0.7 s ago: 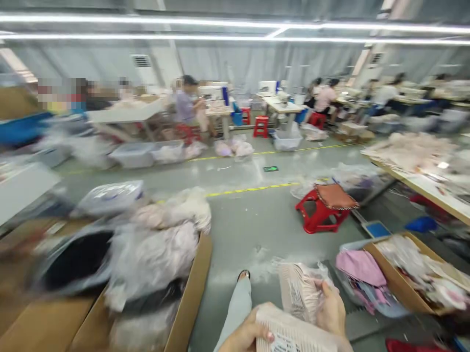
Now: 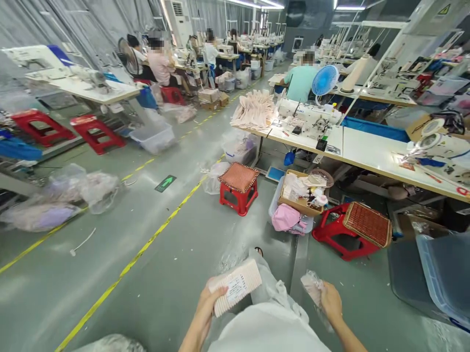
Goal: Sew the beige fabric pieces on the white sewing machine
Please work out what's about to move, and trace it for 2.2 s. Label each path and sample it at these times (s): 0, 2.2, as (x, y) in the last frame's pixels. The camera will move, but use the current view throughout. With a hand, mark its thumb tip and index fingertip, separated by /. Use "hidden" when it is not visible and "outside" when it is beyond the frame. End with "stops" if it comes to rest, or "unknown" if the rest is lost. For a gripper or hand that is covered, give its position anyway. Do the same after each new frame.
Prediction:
stack of beige fabric tabs with white label: (235, 286) (278, 158)
clear plastic bag of beige tabs: (312, 287) (307, 177)
left hand: (227, 285)/(224, 279) (277, 154)/(272, 156)
right hand: (321, 284)/(316, 286) (294, 168)/(293, 174)

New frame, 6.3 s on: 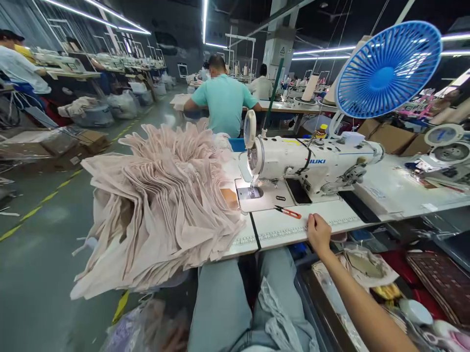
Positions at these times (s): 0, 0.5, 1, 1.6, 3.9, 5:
orange thread snips: (289, 212) (289, 212) (293, 216) (343, 209) (285, 195) (285, 195)
water bottle with white lid: (445, 339) (445, 339) (445, 339) (445, 339) outside (258, 284)
pink bottle cap with loop strap: (452, 337) (452, 337) (452, 337) (452, 337) outside (264, 268)
right hand: (309, 212)/(311, 224) (310, 212)/(310, 224) (298, 226)/(293, 221) (341, 219)/(340, 212) outside unknown

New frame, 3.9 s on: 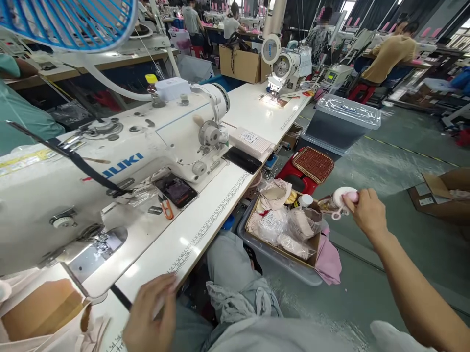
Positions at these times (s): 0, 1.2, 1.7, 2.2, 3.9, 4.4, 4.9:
water bottle with white lid: (339, 201) (198, 321) (196, 320) (192, 319) hidden hidden (204, 318)
pink bottle cap with loop strap: (352, 197) (190, 309) (189, 309) (182, 310) hidden (176, 240) (203, 216)
left hand: (176, 287)/(181, 280) outside/(170, 322) outside/(172, 318) (194, 351)/(169, 317) unknown

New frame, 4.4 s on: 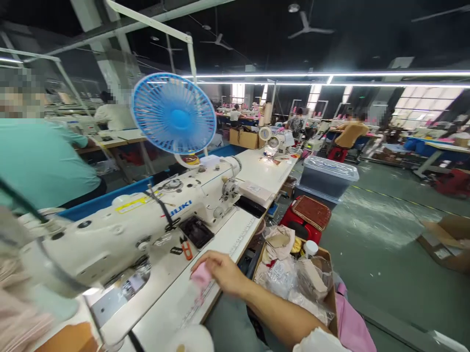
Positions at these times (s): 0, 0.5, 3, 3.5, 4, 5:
pink bottle cap with loop strap: (201, 275) (218, 258) stops
right hand: (206, 265)/(197, 275) (210, 244)/(216, 256) (209, 245)/(214, 258) stops

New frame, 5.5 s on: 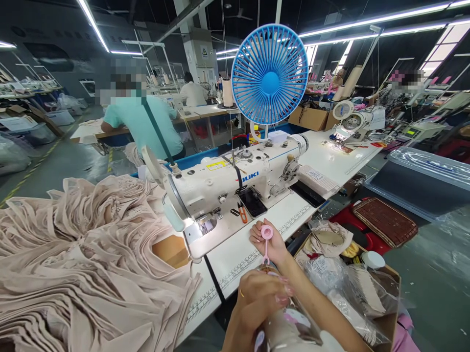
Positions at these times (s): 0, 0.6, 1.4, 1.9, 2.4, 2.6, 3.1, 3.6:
water bottle with white lid: (291, 328) (291, 327) (268, 317) (261, 313) (256, 319) (252, 315) (254, 317) (260, 319)
pink bottle cap with loop strap: (267, 232) (266, 232) (273, 237) (269, 295) (265, 303) (256, 296) (259, 298) (263, 296)
right hand: (261, 218)/(264, 231) (261, 218)/(263, 230) (282, 226)/(269, 227) (273, 312)/(259, 301) (260, 348)/(254, 291) (260, 322)/(253, 293) (258, 316)/(269, 297) (253, 298)/(265, 299)

